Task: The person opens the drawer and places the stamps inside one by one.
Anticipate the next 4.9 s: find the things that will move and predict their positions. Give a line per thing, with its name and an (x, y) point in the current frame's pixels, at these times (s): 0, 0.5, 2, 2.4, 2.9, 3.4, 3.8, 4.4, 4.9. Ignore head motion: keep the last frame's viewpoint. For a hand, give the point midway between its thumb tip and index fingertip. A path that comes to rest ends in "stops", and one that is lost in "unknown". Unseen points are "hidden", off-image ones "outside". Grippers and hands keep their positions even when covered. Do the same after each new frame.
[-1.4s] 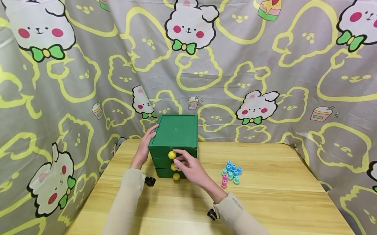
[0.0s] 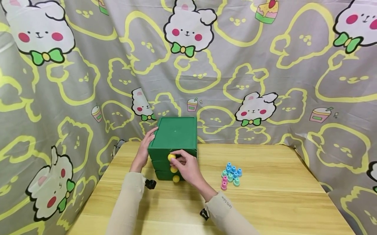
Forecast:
green drawer with yellow knob: (172, 155) (172, 155) (171, 159) (171, 161) (171, 164) (170, 167) (170, 167) (169, 168) (169, 171)
right hand: (170, 158) (171, 158) (169, 165) (167, 168) (167, 172) (165, 178) (165, 180) (165, 182) (163, 188)

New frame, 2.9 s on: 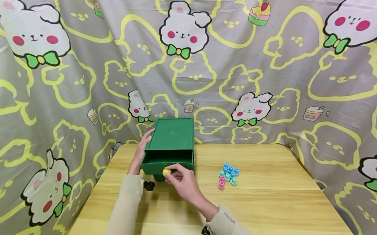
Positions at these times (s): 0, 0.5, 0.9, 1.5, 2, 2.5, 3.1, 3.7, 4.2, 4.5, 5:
green drawer with yellow knob: (168, 164) (167, 167) (167, 167) (167, 169) (166, 171) stops
right hand: (164, 173) (163, 179) (163, 180) (162, 183) (161, 189) (160, 193) (160, 195) (160, 195) (182, 194) (205, 180) (220, 178)

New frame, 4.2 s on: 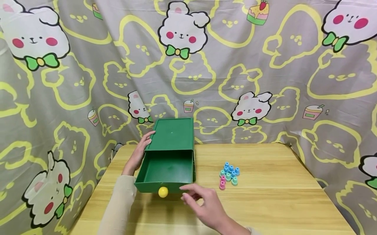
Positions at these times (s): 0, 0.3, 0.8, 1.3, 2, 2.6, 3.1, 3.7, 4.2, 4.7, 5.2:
pink stamp: (223, 185) (223, 185) (223, 185) (222, 185) (220, 186) (218, 186) (216, 183) (211, 177) (208, 170) (200, 164) (193, 163)
right hand: (182, 194) (205, 180) (221, 178) (221, 183) (218, 188) (218, 185) (216, 183) (211, 176) (207, 169) (199, 164) (193, 162)

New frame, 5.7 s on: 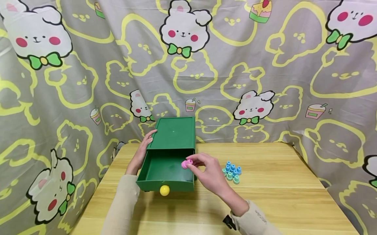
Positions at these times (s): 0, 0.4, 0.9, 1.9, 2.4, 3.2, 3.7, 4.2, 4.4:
pink stamp: (186, 164) (184, 163) (176, 164) (160, 162) (156, 163) (157, 168) stops
right hand: (186, 164) (184, 163) (175, 164) (157, 162) (153, 163) (153, 169) stops

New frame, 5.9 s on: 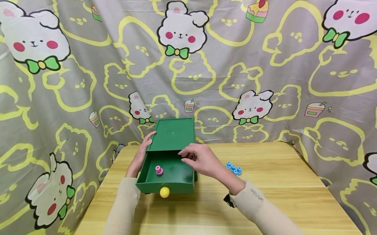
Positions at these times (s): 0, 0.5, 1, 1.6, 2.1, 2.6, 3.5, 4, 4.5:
pink stamp: (222, 179) (222, 179) (222, 179) (222, 177) (221, 180) (219, 179) (215, 174) (210, 169) (207, 165)
right hand: (181, 159) (197, 160) (215, 170) (219, 178) (220, 181) (219, 179) (215, 173) (210, 169) (207, 165)

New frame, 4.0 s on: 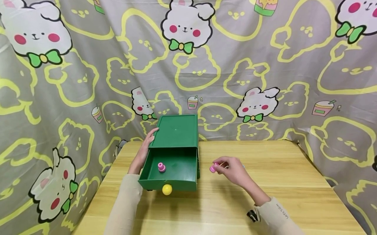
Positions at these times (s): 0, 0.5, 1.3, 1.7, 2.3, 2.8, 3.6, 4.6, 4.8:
pink stamp: (214, 168) (211, 164) (199, 156) (189, 156) (185, 159) (179, 164) (178, 167) stops
right hand: (213, 167) (211, 163) (199, 154) (188, 155) (184, 159) (177, 164) (175, 169) stops

